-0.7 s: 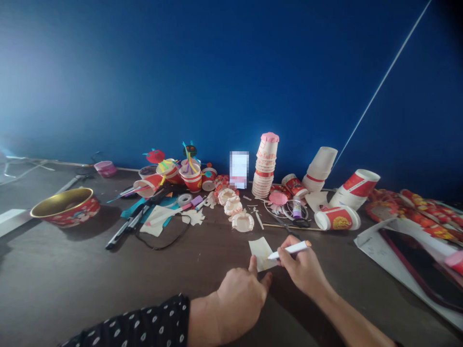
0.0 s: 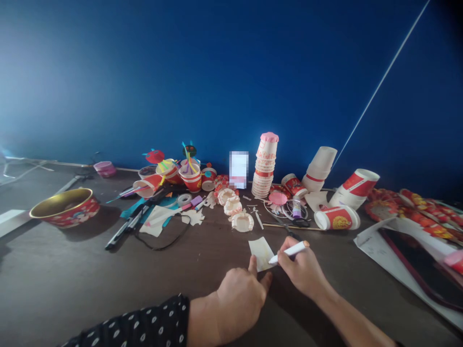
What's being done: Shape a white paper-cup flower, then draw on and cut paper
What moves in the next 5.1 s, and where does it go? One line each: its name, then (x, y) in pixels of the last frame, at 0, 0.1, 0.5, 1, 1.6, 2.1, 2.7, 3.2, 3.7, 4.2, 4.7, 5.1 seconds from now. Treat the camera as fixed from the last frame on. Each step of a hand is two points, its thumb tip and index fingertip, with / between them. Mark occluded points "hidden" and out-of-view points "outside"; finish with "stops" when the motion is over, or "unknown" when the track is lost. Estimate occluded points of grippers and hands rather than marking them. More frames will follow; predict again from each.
white marker with orange end: (289, 253) (289, 252) (290, 252) (294, 250) (291, 251) (293, 250) (292, 251) (292, 251) (293, 251) (295, 243) (291, 243) (282, 243)
right hand: (280, 250)/(284, 260) (280, 251)/(284, 259) (282, 252)/(286, 259) (285, 247)/(289, 256) (283, 250)/(287, 258) (284, 249)/(288, 257) (283, 249)/(286, 257) (285, 250)/(288, 258) (284, 251)/(288, 259) (283, 239)/(286, 246) (279, 239)/(282, 245) (274, 240)/(275, 245)

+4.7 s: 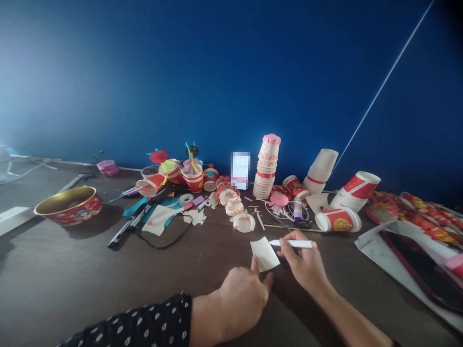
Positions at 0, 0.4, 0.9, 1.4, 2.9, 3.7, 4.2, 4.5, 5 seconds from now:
white marker with orange end: (293, 244) (284, 243) (282, 243) (282, 244) (284, 244) (287, 245) (282, 243) stops
right hand: (281, 239)/(284, 246) (276, 241)/(277, 246) (274, 240)/(275, 246) (274, 241)/(276, 248) (275, 240)/(278, 248) (279, 242)/(281, 251) (274, 241)/(275, 246) stops

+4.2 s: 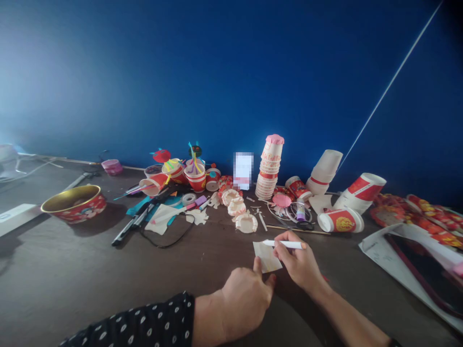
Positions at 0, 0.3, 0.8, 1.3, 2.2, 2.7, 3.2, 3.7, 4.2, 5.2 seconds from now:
white marker with orange end: (284, 244) (283, 245) (282, 245) (282, 246) (293, 242) (291, 244) (293, 241) (287, 244) stops
left hand: (263, 301)/(274, 274) (263, 300)/(274, 275) (263, 301)/(275, 275) (263, 302)/(274, 275) (263, 300)/(275, 275) (264, 299)/(274, 275) (263, 299)/(274, 275) (263, 298)/(274, 275) (265, 300)/(274, 276) (265, 291)/(270, 280)

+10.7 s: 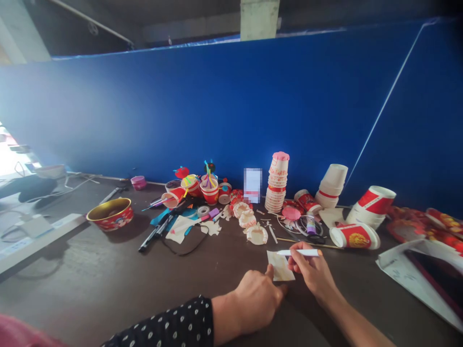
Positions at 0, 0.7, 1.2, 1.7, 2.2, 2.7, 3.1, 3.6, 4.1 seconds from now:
left hand: (280, 299)/(280, 295) (281, 297)/(280, 295) (279, 298)/(287, 283) (278, 298)/(285, 285) stops

